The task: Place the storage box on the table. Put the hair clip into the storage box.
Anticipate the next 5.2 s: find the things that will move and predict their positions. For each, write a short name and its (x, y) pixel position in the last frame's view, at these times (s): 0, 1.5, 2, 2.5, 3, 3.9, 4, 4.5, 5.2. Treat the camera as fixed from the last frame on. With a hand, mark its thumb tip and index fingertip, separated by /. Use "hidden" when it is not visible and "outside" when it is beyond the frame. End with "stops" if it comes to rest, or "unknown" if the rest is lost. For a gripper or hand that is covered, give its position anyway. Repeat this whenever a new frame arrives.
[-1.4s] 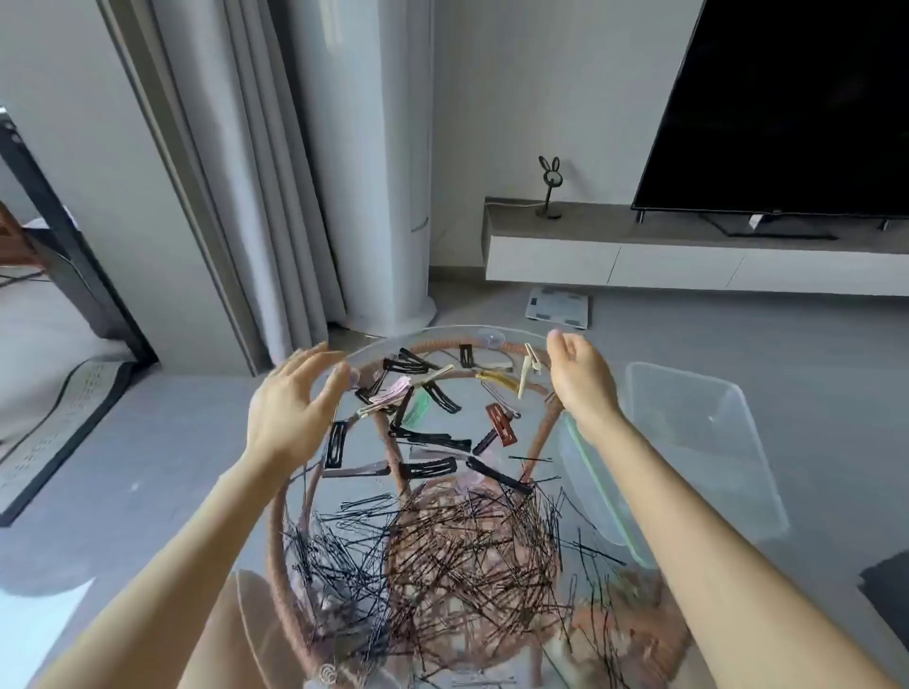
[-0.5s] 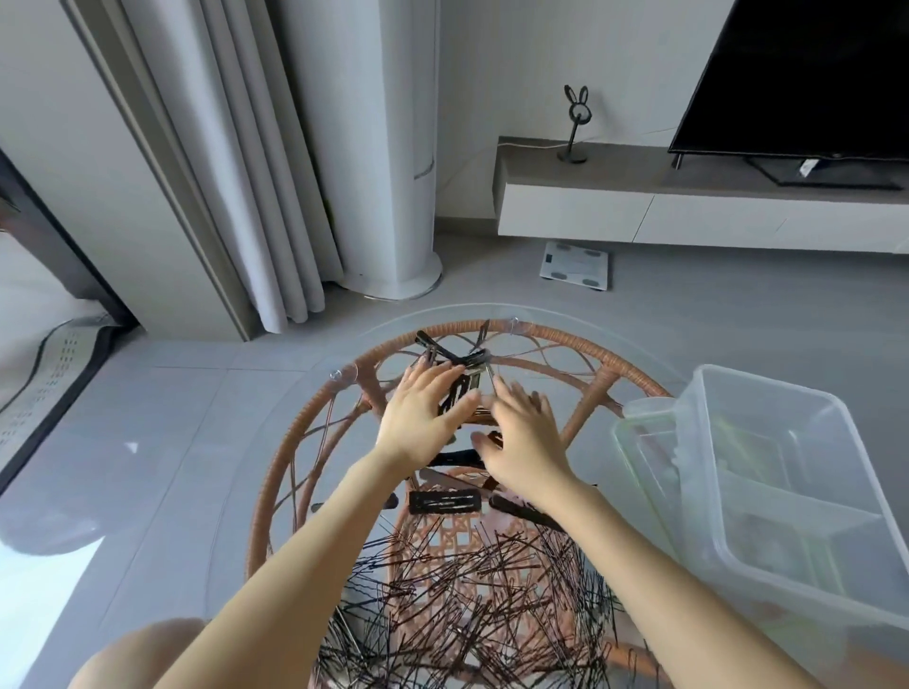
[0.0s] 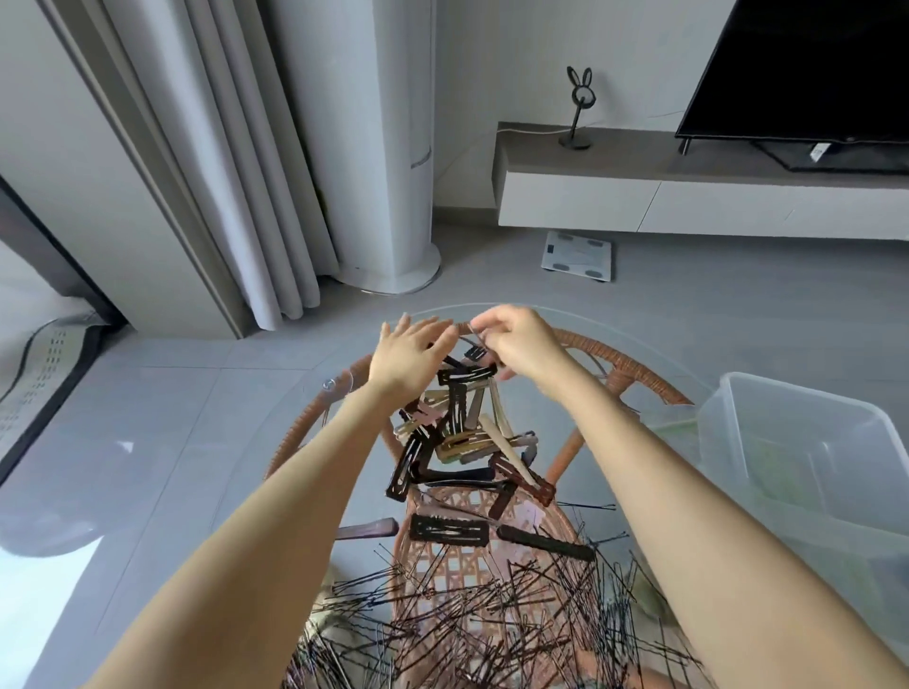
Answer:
clear plastic storage box: (802, 469) (802, 469) (802, 469) (802, 469) (802, 469) (677, 345) (628, 342) (611, 361) (611, 361)
bunch of black snap clips: (494, 429) (494, 429) (494, 429) (494, 429) (494, 429) (494, 429) (494, 429) (488, 433) (479, 440)
pile of black hairpins: (476, 625) (492, 647) (525, 654) (487, 613) (499, 645) (473, 641) stops
left hand: (452, 326)/(449, 320) outside/(389, 575) outside/(577, 675) outside (503, 632)/(505, 617) (414, 432)/(407, 403) (417, 425)/(413, 397) (433, 478)/(415, 402) (411, 424)/(423, 408)
right hand: (491, 331)/(468, 324) outside/(607, 605) (616, 541)/(603, 498) (611, 638)/(584, 574) (606, 649)/(566, 601) (704, 433)/(671, 378) (659, 414)/(624, 370) (454, 504)/(458, 392) (483, 421)/(479, 408)

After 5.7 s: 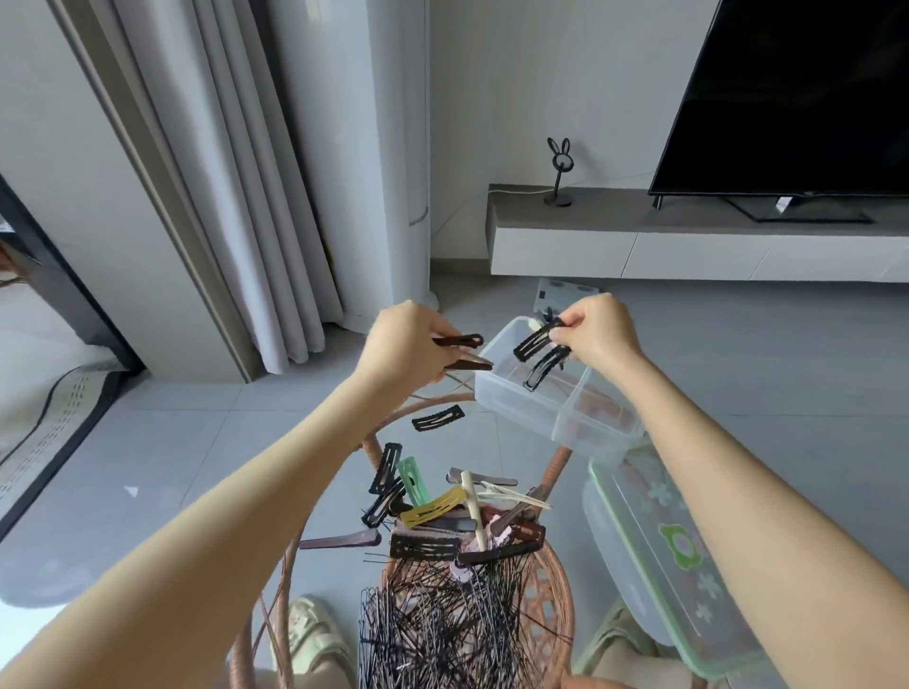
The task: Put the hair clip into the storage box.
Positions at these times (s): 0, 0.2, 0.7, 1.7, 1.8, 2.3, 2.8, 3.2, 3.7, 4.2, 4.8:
bunch of brown hair clips: (462, 351) (509, 337) (525, 378) hidden hidden hidden hidden hidden hidden hidden hidden
bunch of black snap clips: (541, 352) (533, 372) (543, 389) (543, 389) (543, 389) hidden hidden hidden hidden hidden hidden
bunch of yellow and green hair clips: (430, 504) (430, 504) (430, 504) (424, 469) (419, 455) (418, 374) (519, 336) (551, 381) stops
bunch of cream and mauve hair clips: (474, 509) (474, 509) (474, 509) (465, 487) (479, 467) (534, 319) (517, 388) stops
bunch of black and grey long clips: hidden hidden hidden hidden hidden (458, 502) (458, 502) (458, 502) (451, 513) (450, 518) (505, 449)
left hand: (457, 344)/(464, 338) (498, 331)/(507, 326) (493, 337)/(502, 325) (415, 476)/(410, 454) (412, 461)/(406, 442) (411, 386)/(405, 371) (508, 342)/(501, 334) (485, 365)/(482, 348) (374, 555)/(367, 478) (388, 544)/(390, 503) (376, 546)/(356, 540)
right hand: (554, 335)/(555, 334) (556, 365)/(541, 364) (569, 374)/(554, 365) (478, 479)/(461, 460) (475, 469)/(466, 449) (533, 324)/(532, 310) (586, 339)/(559, 334) (525, 435)/(515, 418) (441, 544)/(437, 467) (445, 525)/(451, 506) (488, 468)/(496, 454)

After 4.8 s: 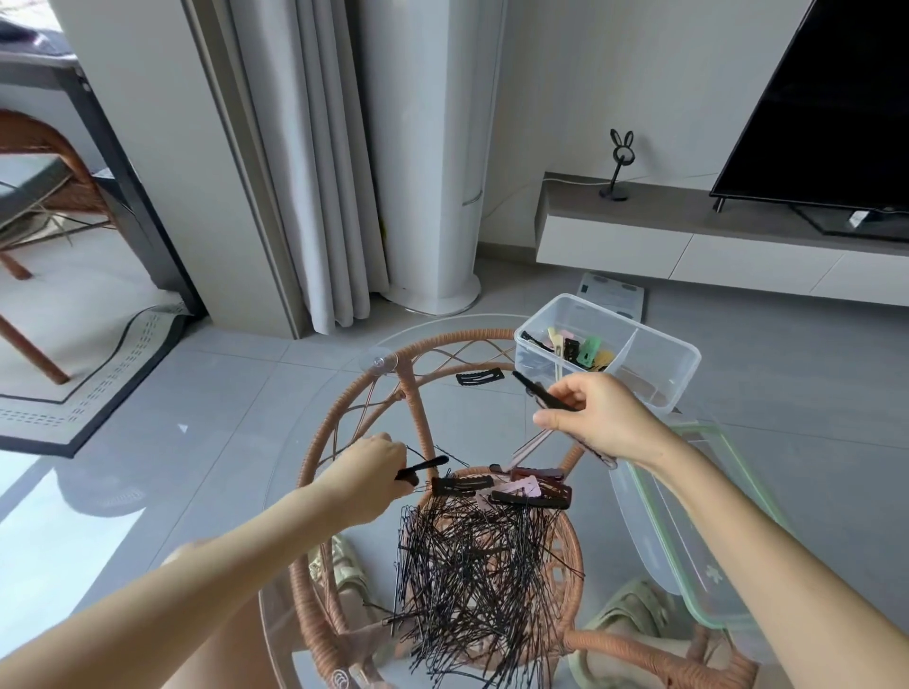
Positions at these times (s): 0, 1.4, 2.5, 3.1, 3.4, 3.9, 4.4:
bunch of black and mauve long clips: (422, 467) (503, 320) (579, 340) hidden hidden hidden hidden
bunch of black and grey long clips: (544, 402) (569, 337) hidden hidden hidden hidden hidden
black rectangular snap clip: (480, 376) (480, 376) (480, 376) (477, 390) (454, 455) (473, 476) (479, 455)
black rectangular snap clip: (462, 484) (462, 484) (462, 484) (462, 484) (462, 484) (467, 487) (479, 457)
bunch of pink and red hair clips: (521, 487) (521, 487) (521, 487) (519, 484) (527, 482) (550, 458) (569, 436)
left hand: (417, 475)/(398, 469) (515, 315)/(506, 322) (504, 327)/(504, 330) (462, 387)/(458, 394) (441, 435)/(431, 449) (456, 487)/(447, 468) (467, 440)/(461, 437)
right hand: (526, 418)/(534, 407) (552, 280)/(551, 295) (649, 339)/(645, 339) (512, 502)/(520, 472) (518, 491)/(533, 486) (561, 459)/(571, 465) (583, 438)/(588, 440)

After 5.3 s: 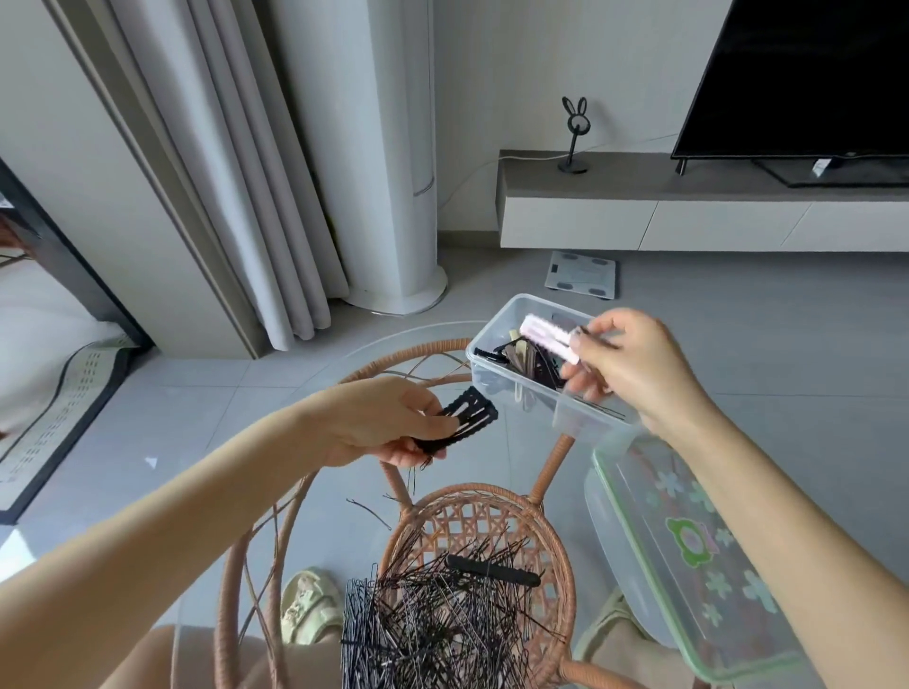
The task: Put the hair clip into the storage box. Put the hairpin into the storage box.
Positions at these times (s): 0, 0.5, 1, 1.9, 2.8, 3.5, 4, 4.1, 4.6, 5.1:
black rectangular snap clip: (460, 416) (455, 377) (414, 393) (480, 456) (524, 303) (527, 347) hidden hidden hidden hidden
black rectangular snap clip: (460, 422) (463, 375) (492, 429) (491, 445) (524, 303) (527, 347) hidden hidden hidden hidden
bunch of pink and red hair clips: (557, 338) (528, 345) (528, 345) hidden hidden hidden hidden hidden hidden hidden
long black hair clip: (493, 570) (493, 570) (493, 570) (493, 570) (493, 570) (480, 559) (484, 569) (490, 567) (608, 337) (529, 359)
left hand: (457, 426)/(447, 442) (463, 390)/(468, 399) (429, 399)/(437, 359) (532, 494)/(512, 485) (547, 324)/(509, 337) (414, 531)/(412, 531) (471, 557)/(465, 541) (484, 552)/(483, 532) (410, 457)/(419, 431) (402, 515)/(411, 474)
right hand: (573, 338)/(581, 340) (477, 381)/(468, 391) (504, 450)/(495, 432) (511, 464)/(512, 430) (636, 381)/(631, 363) (489, 561)/(498, 538) (488, 586)/(488, 562) (495, 572)/(477, 561) (613, 349)/(621, 390) (500, 495)/(501, 469)

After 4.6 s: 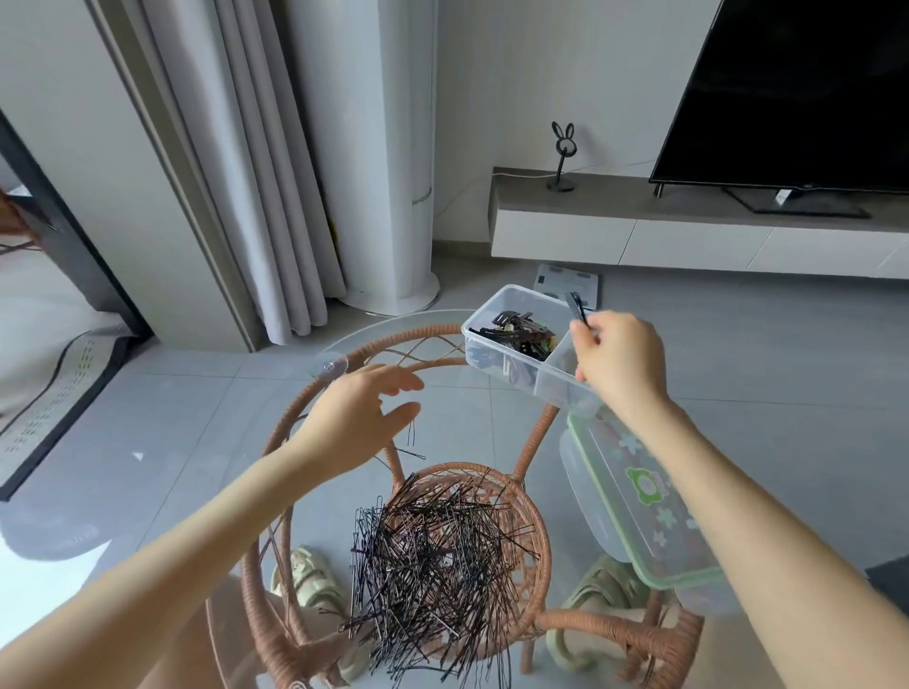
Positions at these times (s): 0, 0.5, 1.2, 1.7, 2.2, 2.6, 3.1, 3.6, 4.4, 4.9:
clear plastic storage box: (543, 345) (543, 345) (543, 345) (543, 345) (543, 345) (543, 345) (543, 345) (543, 345) (536, 353) (507, 355)
long black hair clip: (579, 311) (515, 330) hidden hidden hidden hidden hidden hidden hidden hidden
pile of black hairpins: (433, 575) (433, 575) (435, 579) (435, 557) (442, 556) stops
bunch of black hairpins: hidden hidden hidden (464, 553) (528, 482) (606, 389) (581, 364) (492, 411) stops
bunch of black hairpins: hidden hidden hidden (406, 542) (429, 480) (476, 436) (534, 376) (580, 368) (539, 373) (539, 373)
left hand: (415, 400)/(423, 381) (406, 451)/(411, 428) (418, 675)/(412, 512) (412, 560)/(417, 522) (427, 491)/(423, 491) (476, 426)/(474, 425) (536, 348)/(536, 352) (584, 336)/(585, 332) (533, 473)/(541, 469) (440, 423)/(443, 405)
right hand: (584, 321)/(589, 355) (488, 442)/(489, 426) (459, 686)/(460, 513) (473, 565)/(447, 515) (526, 495)/(519, 461) (597, 402)/(592, 374) (564, 352)/(592, 354) (648, 363)/(606, 351) (591, 388)/(579, 386) (530, 447)/(514, 436)

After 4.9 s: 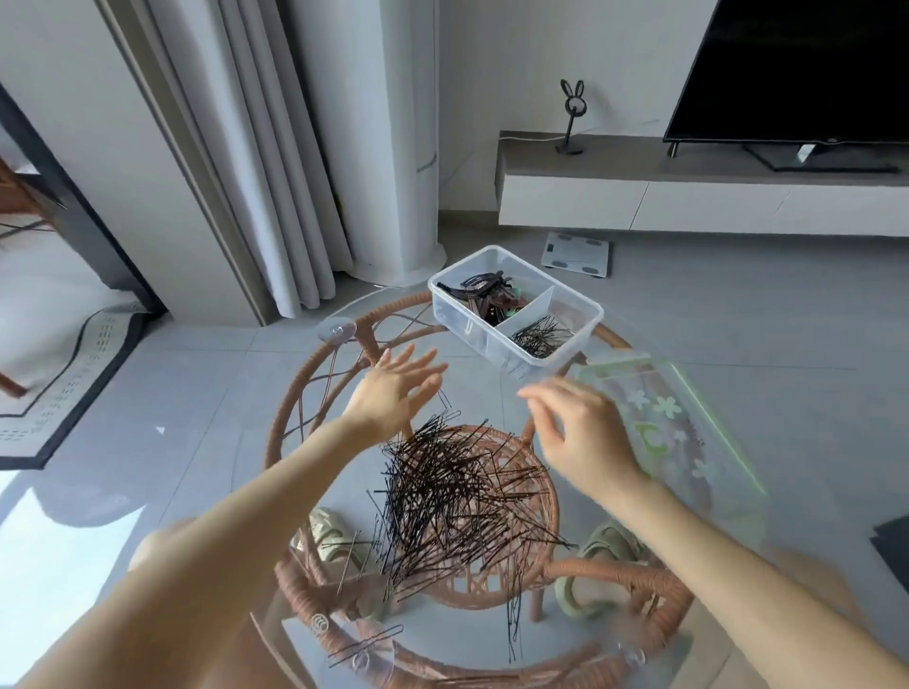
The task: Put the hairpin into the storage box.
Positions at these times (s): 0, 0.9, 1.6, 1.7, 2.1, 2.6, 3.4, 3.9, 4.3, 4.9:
clear plastic storage box: (514, 311) (514, 311) (500, 311) (502, 317) (500, 334) stops
pile of black hairpins: (447, 497) (452, 506) (439, 514) (439, 514) (439, 514) (436, 510) (434, 512) (434, 512) (434, 512) (439, 507)
bunch of black hairpins: hidden hidden hidden hidden hidden (411, 489) (419, 380) (508, 352) (500, 364) (503, 368)
bunch of black hairpins: hidden hidden hidden hidden hidden (472, 494) (504, 350) (503, 365) stops
left hand: (448, 378)/(450, 364) (405, 478)/(400, 446) (400, 403)/(415, 385) (400, 408)/(414, 392) (429, 580)/(425, 444) (416, 500)/(429, 458) (406, 382)/(410, 380) (492, 331)/(483, 340) (496, 358)/(496, 347) (433, 581)/(421, 442)
right hand: (537, 400)/(520, 390) (494, 502)/(493, 473) (530, 370)/(526, 371) (486, 377)/(486, 378) (493, 578)/(461, 443) (471, 498)/(458, 478) (510, 350)/(509, 349) (580, 332)/(563, 330) (574, 359)/(554, 358) (464, 579)/(456, 433)

